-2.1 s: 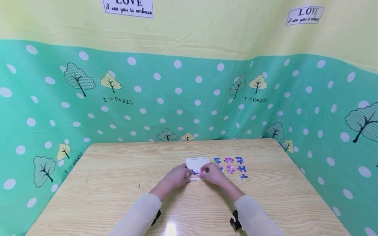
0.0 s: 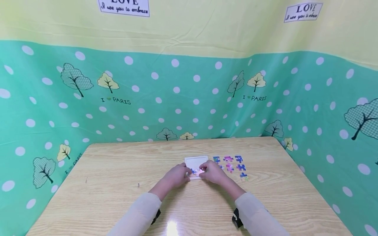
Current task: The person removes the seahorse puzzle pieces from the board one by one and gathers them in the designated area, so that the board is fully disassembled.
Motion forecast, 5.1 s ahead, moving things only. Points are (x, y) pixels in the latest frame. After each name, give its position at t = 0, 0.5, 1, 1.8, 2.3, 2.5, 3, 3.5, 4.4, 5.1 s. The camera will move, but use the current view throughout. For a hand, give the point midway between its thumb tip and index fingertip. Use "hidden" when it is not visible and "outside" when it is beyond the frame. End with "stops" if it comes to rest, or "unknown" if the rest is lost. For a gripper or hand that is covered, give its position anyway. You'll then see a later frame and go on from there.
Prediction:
pink jigsaw puzzle piece: (199, 172) (199, 172) (201, 172) (207, 172) (212, 173) (214, 173) (220, 174) (224, 175) (230, 177) (232, 178)
right hand: (197, 174) (199, 174) (201, 173) (206, 173) (211, 174) (213, 174) (219, 177) (223, 178) (230, 179) (232, 180)

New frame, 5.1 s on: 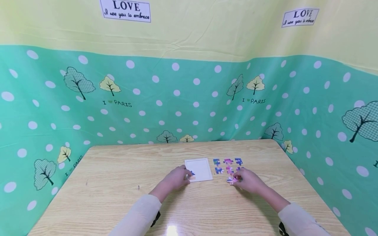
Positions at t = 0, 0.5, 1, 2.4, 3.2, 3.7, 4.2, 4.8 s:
right hand: (232, 182) (232, 183) (232, 182) (232, 182) (214, 176) (205, 175) (196, 175) (189, 176)

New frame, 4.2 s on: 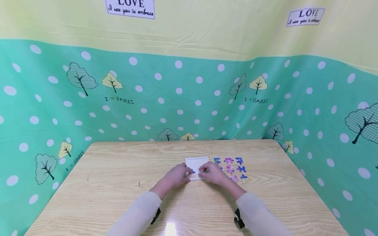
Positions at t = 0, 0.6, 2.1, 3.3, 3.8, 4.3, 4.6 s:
blue and orange jigsaw corner piece: (193, 174) (192, 174) (192, 173) (197, 172) (204, 172) (210, 173) (213, 175)
right hand: (197, 174) (190, 174) (189, 174) (195, 173) (202, 173) (207, 176) (210, 176)

